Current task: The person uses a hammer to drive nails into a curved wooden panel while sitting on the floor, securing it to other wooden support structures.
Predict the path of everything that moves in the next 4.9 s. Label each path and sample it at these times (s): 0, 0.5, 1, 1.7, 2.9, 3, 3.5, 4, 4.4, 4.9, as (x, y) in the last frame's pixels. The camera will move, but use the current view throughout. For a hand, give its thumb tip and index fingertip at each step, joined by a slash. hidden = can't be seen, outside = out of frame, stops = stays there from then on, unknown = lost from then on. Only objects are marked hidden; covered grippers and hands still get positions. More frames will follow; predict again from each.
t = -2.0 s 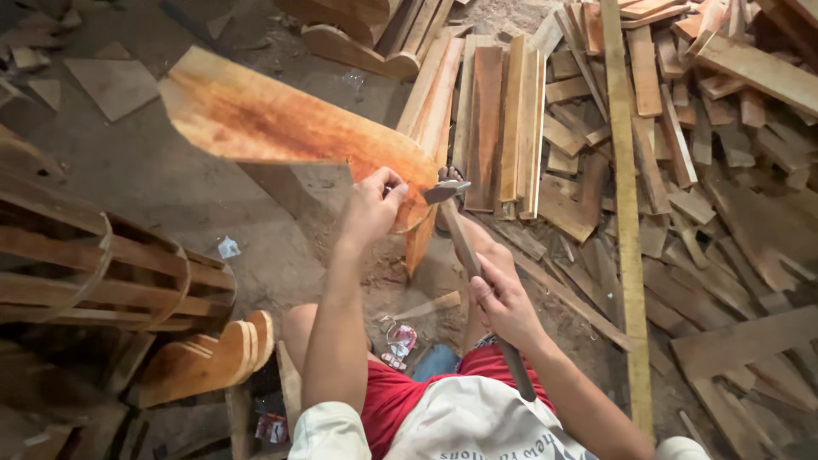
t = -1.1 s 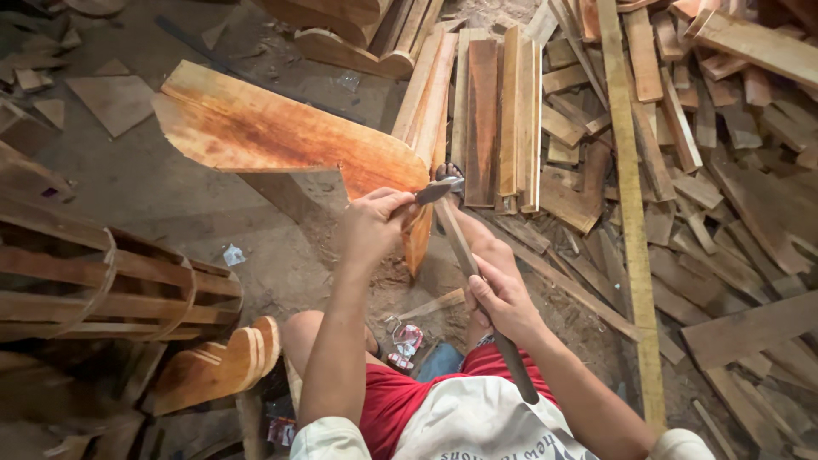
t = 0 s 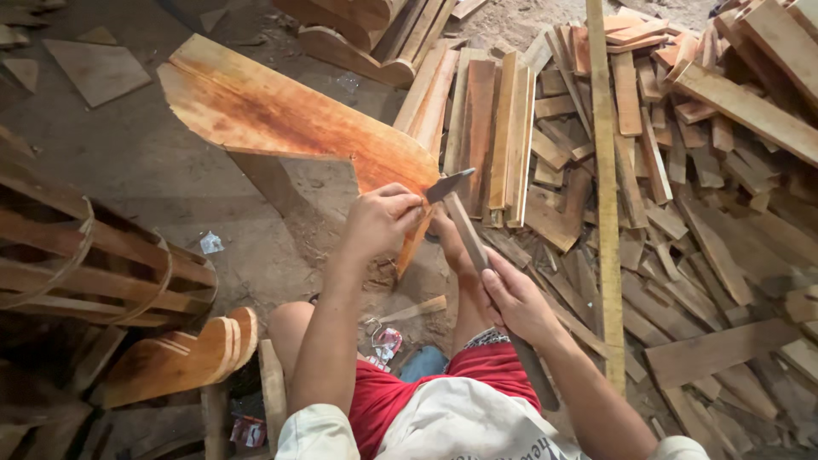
hammer with wooden handle: (469, 238) (478, 231) (472, 239) (462, 241) (602, 194) (464, 238) (484, 232) (558, 192) (471, 240) (471, 224)
left hand: (422, 210)/(420, 202) (421, 212)/(422, 203) (422, 216)/(423, 210) (382, 189)/(369, 177) (380, 179)/(374, 191) (384, 177)/(372, 199) (386, 181)/(377, 197) (381, 180)/(373, 195) stops
right hand: (485, 273)/(472, 244) (511, 291)/(501, 244) (502, 291)/(494, 247) (480, 288)/(481, 250) (555, 288)/(554, 241) (514, 291)/(510, 255) (521, 301)/(513, 264) (553, 284)/(547, 267) (500, 283)/(499, 238) (490, 274)/(490, 231)

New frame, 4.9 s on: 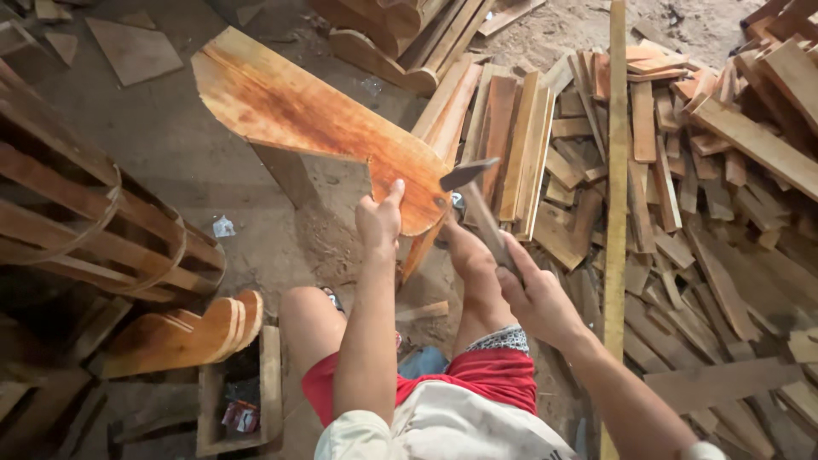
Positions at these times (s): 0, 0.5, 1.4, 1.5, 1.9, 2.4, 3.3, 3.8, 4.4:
hammer with wooden handle: (487, 227) (472, 241) (464, 244) (461, 239) (452, 252) (455, 259) (475, 274) (459, 257) (464, 258)
bunch of small dark nails: hidden hidden (402, 157) (404, 134) (406, 161) (414, 160) (424, 166) (421, 169) (420, 172)
left hand: (400, 179)/(390, 192) (352, 208)/(352, 209) (403, 130)/(405, 134) (413, 128)/(415, 135) (428, 160)/(423, 162) (438, 162)/(427, 164) (446, 167)/(445, 162) (441, 171)/(442, 166) (441, 173)/(443, 167)
right hand: (501, 278)/(505, 236) (483, 285)/(488, 243) (477, 288)/(479, 252) (476, 290)/(478, 251) (471, 291)/(466, 257) (485, 294)/(463, 273) (461, 305)/(468, 276) (459, 297)/(470, 268) (458, 294)/(472, 266)

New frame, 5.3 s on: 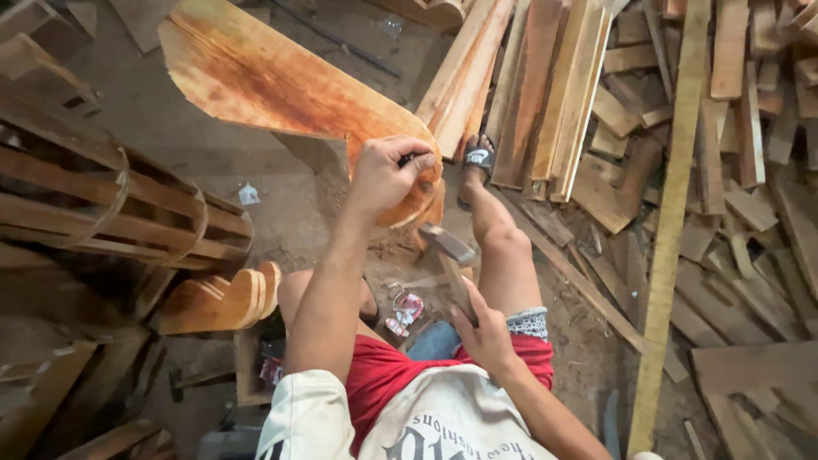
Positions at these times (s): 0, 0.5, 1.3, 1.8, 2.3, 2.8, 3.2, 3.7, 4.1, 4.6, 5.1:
hammer with wooden handle: (455, 275) (505, 258) (489, 212) (489, 210) (632, 153) (608, 153) (643, 159) (530, 181) (703, 166) (536, 181) (535, 240)
bunch of small dark nails: (405, 158) (411, 169) (401, 147) (394, 133) (376, 129) (381, 127) (376, 129) (383, 132) (369, 138) hidden hidden
left hand: (433, 159)/(432, 152) (436, 171)/(435, 163) (432, 183)/(439, 174) (405, 139)/(413, 119) (393, 124)/(394, 125) (401, 124)/(399, 128) (401, 125)/(393, 127) (412, 126)/(396, 131) (401, 123)/(392, 134) (367, 111)/(380, 133) (366, 98)/(376, 121)
right hand: (457, 311)/(468, 278) (498, 305)/(516, 263) (510, 278)/(517, 217) (521, 282)/(530, 219) (578, 268)/(591, 223) (525, 267)/(515, 220) (597, 230)/(579, 243) (510, 258)/(519, 218) (538, 257)/(548, 196) (525, 254)/(545, 203) (517, 274)/(535, 243)

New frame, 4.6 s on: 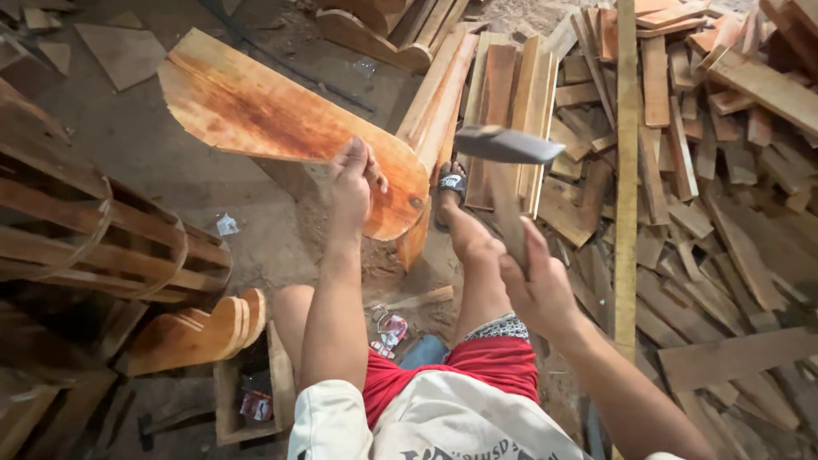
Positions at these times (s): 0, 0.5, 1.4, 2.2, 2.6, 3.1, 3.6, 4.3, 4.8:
hammer with wooden handle: (505, 198) (504, 256) (488, 306) (428, 222) (435, 217) (440, 212) (442, 209) (448, 210) (441, 214)
curved orange wooden panel: (297, 124) (297, 118) (280, 123) (274, 114) (288, 110) (283, 104) (282, 108) (275, 111) (294, 103)
left hand: (355, 141)/(365, 160) (354, 129)/(363, 150) (360, 119)/(365, 136) (388, 147)/(385, 149) (382, 189)/(381, 181) (390, 195)/(390, 185) (391, 199)/(393, 188) (388, 201)/(392, 194) (361, 170)/(365, 193)
right hand: (500, 261)/(513, 217) (489, 288)/(503, 259) (478, 306)/(481, 299) (445, 262)/(444, 263) (444, 256)/(449, 259) (449, 253)/(450, 256) (462, 262)/(457, 257) (471, 278)/(470, 256) (452, 262)/(456, 251)

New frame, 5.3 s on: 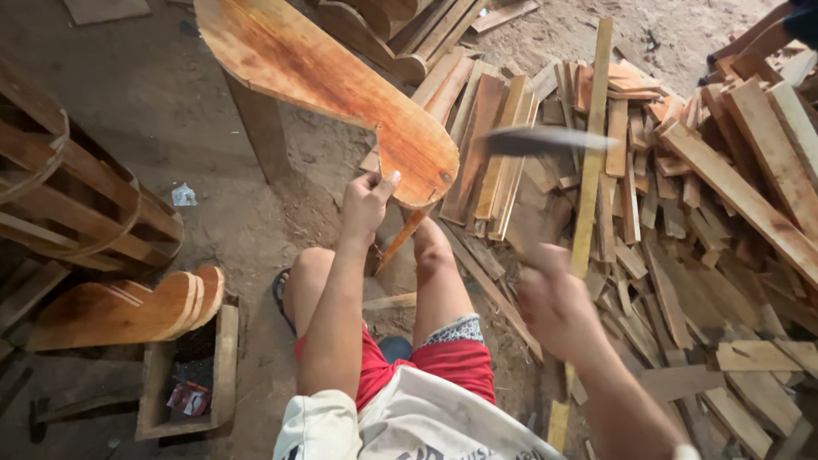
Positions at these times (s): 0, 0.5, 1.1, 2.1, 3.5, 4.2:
hammer with wooden handle: (537, 198) (489, 193) (760, 289) (703, 313) (468, 230) (462, 229)
curved orange wooden panel: (332, 89) (322, 68) (331, 84) (327, 77) (356, 89) (356, 89)
left hand: (394, 172)/(394, 186) (395, 165)/(396, 177) (399, 170)/(401, 183) (392, 166)/(393, 180) (430, 249)/(427, 278) (417, 253)/(419, 281)
right hand: (521, 272)/(512, 257) (511, 272)/(505, 264) (621, 302)/(596, 296) (535, 283)/(539, 277) (468, 282)/(455, 275) (464, 282)/(461, 283)

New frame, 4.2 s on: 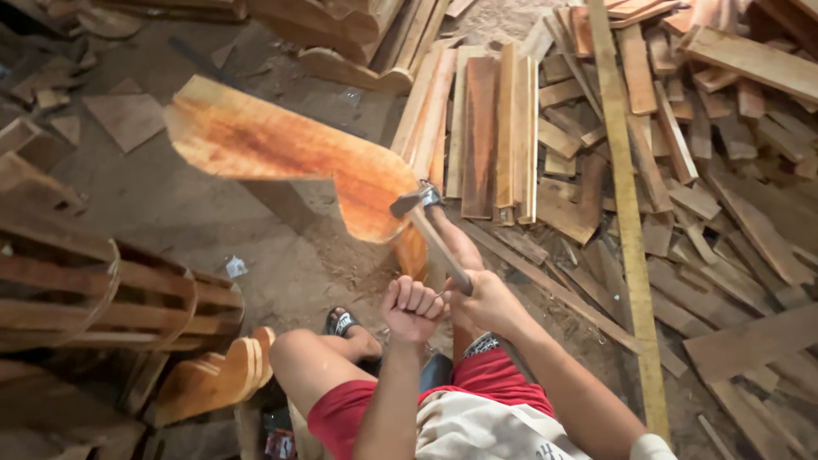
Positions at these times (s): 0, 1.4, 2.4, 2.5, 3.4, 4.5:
hammer with wooden handle: (435, 243) (482, 248) (456, 240) (456, 237) (491, 200) (452, 231)
curved orange wooden panel: (297, 147) (294, 160) (282, 160) (281, 157) (280, 156) (273, 149)
left hand: (392, 278)/(402, 304) (402, 207)/(405, 201) (402, 216)/(406, 212) (404, 216)/(407, 212) (366, 186)/(364, 174) (358, 173)/(359, 174)
right hand: (448, 295)/(446, 296) (472, 293)/(473, 294) (484, 301)/(483, 262) (483, 301)/(481, 260) (513, 292)/(500, 252) (482, 284)/(472, 263)

